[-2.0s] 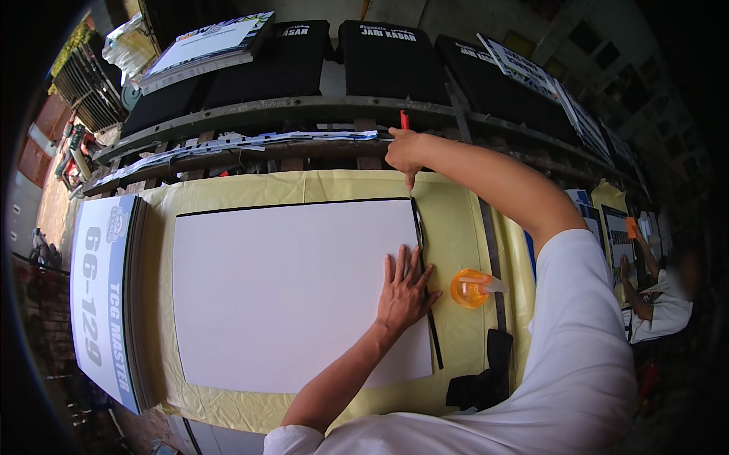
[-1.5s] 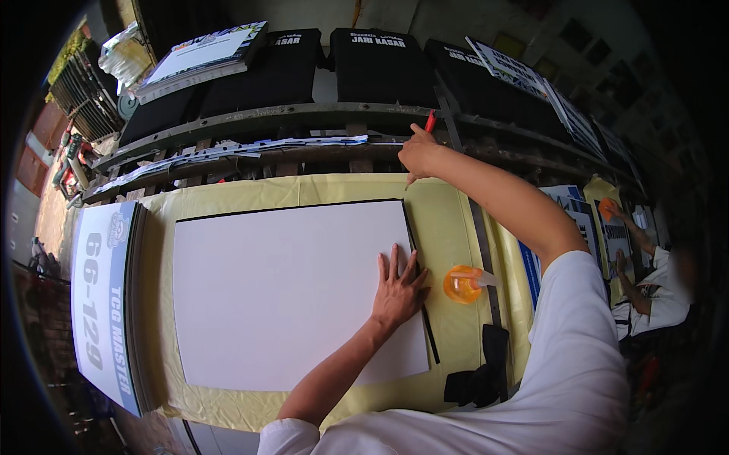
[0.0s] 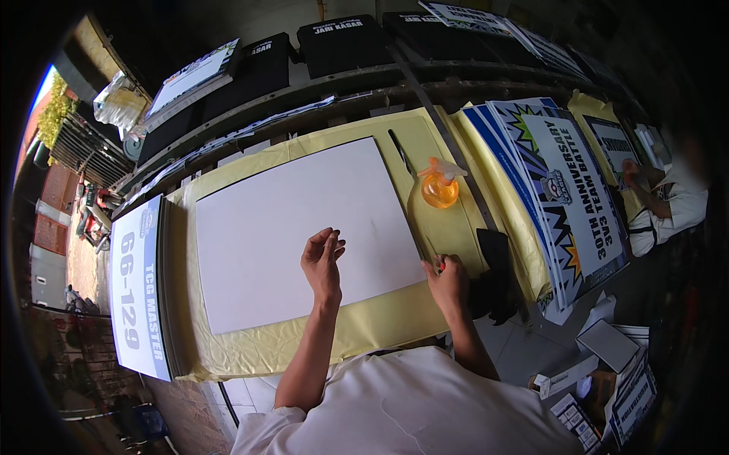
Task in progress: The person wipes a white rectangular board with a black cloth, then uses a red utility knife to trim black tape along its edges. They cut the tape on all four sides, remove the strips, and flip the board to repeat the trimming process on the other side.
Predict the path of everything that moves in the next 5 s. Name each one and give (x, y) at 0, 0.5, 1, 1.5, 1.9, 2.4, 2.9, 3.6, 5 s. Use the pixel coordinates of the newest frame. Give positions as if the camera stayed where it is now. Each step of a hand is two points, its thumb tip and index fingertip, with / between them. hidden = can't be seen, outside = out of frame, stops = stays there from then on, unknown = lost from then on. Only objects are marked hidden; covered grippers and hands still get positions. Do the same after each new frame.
red utility knife: (442, 266) (458, 263) (511, 318) (515, 305) (465, 258) (398, 219) (339, 187) (382, 92) (430, 202)
short black tape strip: (412, 193) (421, 203) (446, 263) (382, 241) (319, 248) (354, 253) (343, 259) (281, 177) hidden
left hand: (332, 234)/(331, 230) (383, 255)/(389, 256) (396, 211)/(406, 206) (284, 197)/(296, 182) (215, 246)/(227, 246) (232, 283)/(239, 270) (342, 300)/(339, 256) (195, 244)/(199, 242) (200, 277)/(187, 278)
right hand: (427, 263)/(437, 261) (437, 259)/(439, 264) (491, 314)/(490, 317) (520, 301)/(512, 291) (468, 271)/(454, 231) (389, 223)/(381, 211) (301, 197)/(313, 175) (343, 87)/(356, 85) (410, 206)/(427, 197)

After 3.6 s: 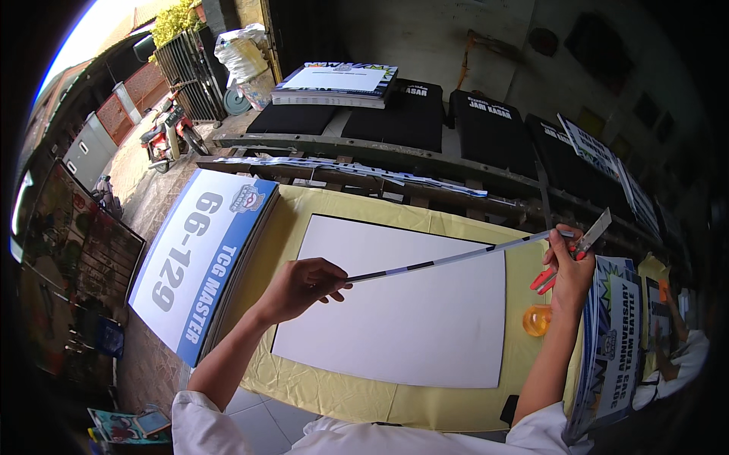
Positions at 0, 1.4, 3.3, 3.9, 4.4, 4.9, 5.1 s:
white rectangular board: (396, 300) (396, 300) (383, 323) (380, 322) (389, 318) (388, 315) (388, 311)
red utility knife: (573, 253) (523, 325) (407, 446) (344, 426) (371, 441) outside outside
left hand: (341, 281)/(342, 279) (287, 287)/(268, 277) (323, 225)/(310, 214) (373, 235)/(369, 200) (395, 322)/(403, 280) (389, 314)/(399, 273) (385, 310)/(398, 271)
right hand: (551, 231)/(555, 230) (507, 321)/(521, 319) (400, 430)/(403, 434) (324, 419)/(334, 420) (358, 431)/(364, 431) outside/(471, 454) (482, 451)/(491, 442)

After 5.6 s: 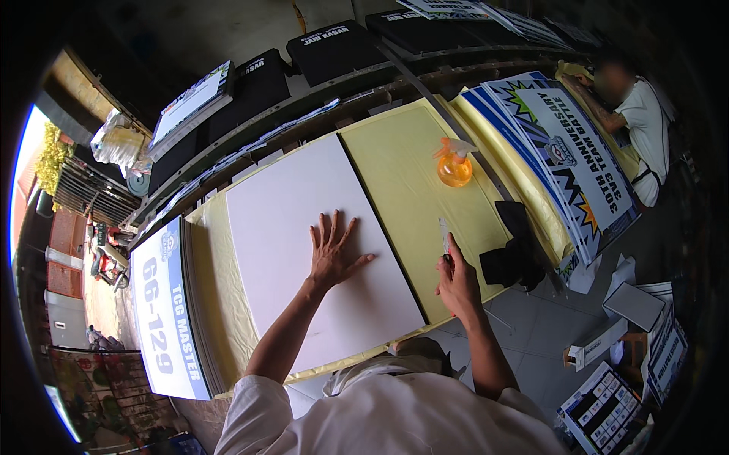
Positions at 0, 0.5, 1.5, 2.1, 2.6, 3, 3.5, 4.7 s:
red utility knife: (448, 257) (389, 189) (353, 149) (354, 148) (359, 162) (366, 181) (383, 214) (434, 331)
left hand: (371, 259)/(353, 218) (370, 228)/(352, 194) (366, 190)/(346, 162) (366, 190)/(350, 162) (364, 190)/(348, 164) (363, 188)/(347, 162) stops
right hand: (441, 262)/(449, 236) (385, 194)/(390, 175) (350, 156)/(352, 141) (354, 159)/(351, 143) (359, 170)/(358, 155) (368, 190)/(367, 174) (384, 227)/(383, 206) (433, 350)/(435, 322)

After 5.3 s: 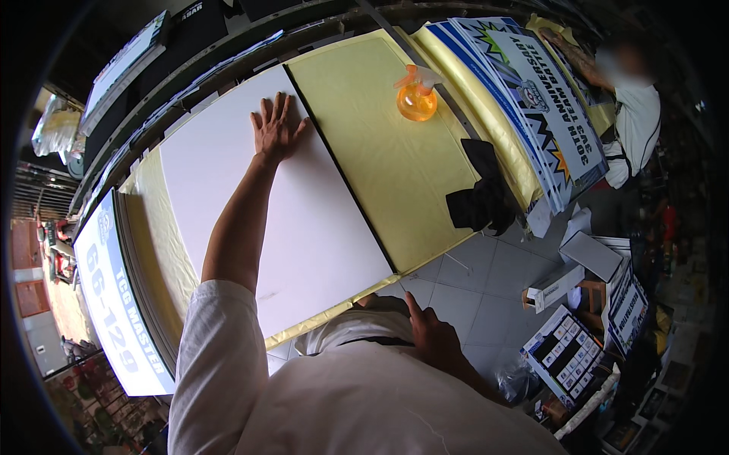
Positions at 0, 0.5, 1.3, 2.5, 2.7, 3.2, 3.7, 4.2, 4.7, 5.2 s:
red utility knife: (409, 300) (371, 173) (297, 84) (337, 166) (369, 226) (405, 296) (433, 292) (405, 268) (397, 266) (396, 264)
right hand: (410, 322)/(409, 295) (374, 195)/(373, 161) (297, 97)/(296, 75) (342, 184)/(340, 159) (373, 249)/(371, 217) (410, 326)/(410, 293) (417, 294)/(427, 278) (396, 275)/(405, 271) (393, 273)/(401, 274) (398, 270)/(400, 258)

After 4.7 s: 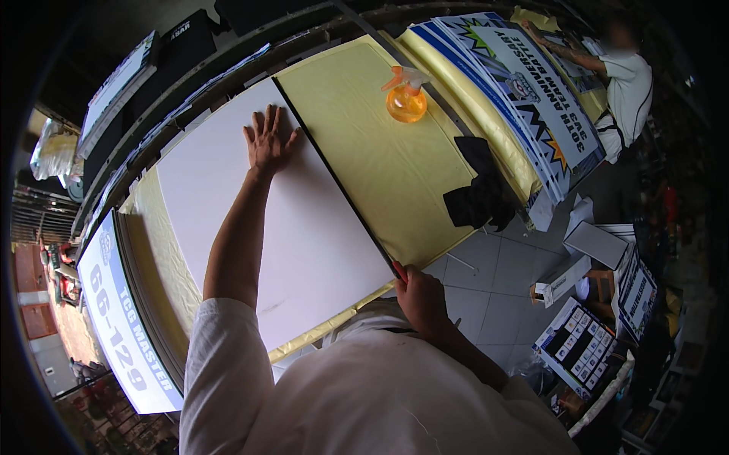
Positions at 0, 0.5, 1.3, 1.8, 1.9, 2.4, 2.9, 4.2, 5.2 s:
white rectangular board: (268, 212) (268, 212) (268, 212) (268, 212) (268, 212) (268, 212) (268, 212) (255, 223) (238, 258)
red utility knife: (400, 271) (399, 268) (416, 227) (377, 40) (355, 9) outside outside (376, 234) (396, 303)
long black tape strip: (336, 177) (337, 178) (338, 178) (312, 126) (304, 114) (277, 23) (303, 51) (364, 149) (364, 149)
right hand: (397, 277)/(405, 278) (402, 275)/(403, 262) (401, 242)/(407, 246) (347, 51)/(341, 68) (327, 12)/(318, 33) outside outside (361, 252)/(377, 243) (376, 327)/(389, 319)

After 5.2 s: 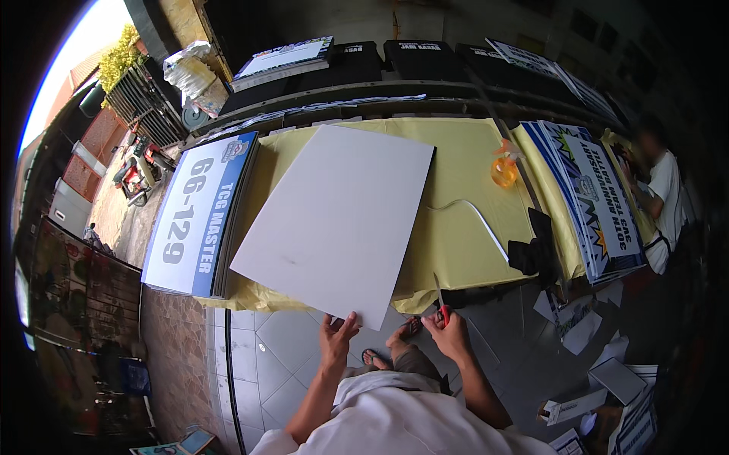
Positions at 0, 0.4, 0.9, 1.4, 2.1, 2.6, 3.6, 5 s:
white rectangular board: (342, 218) (332, 222) (298, 186) (314, 185) (349, 195) (349, 193) (357, 197) (357, 197)
red utility knife: (443, 309) (479, 292) (477, 215) (498, 257) (419, 294) (331, 293) (432, 261) (430, 141)
long black tape strip: (460, 201) (460, 201) (413, 215) (428, 221) (423, 245) (386, 263) (384, 263) (405, 263)
left hand: (357, 312)/(348, 305) (299, 316)/(295, 303) (248, 288)/(245, 268) (245, 261)/(247, 245) (257, 244)/(263, 240) (261, 229)/(254, 221) (332, 302)/(328, 286) (427, 165)/(421, 145)
right hand: (418, 322)/(430, 323) (464, 291)/(476, 291) (477, 227)/(485, 221) (480, 267)/(491, 268) (388, 312)/(412, 318) (306, 309)/(314, 303) (421, 272)/(430, 268) (428, 146)/(431, 135)

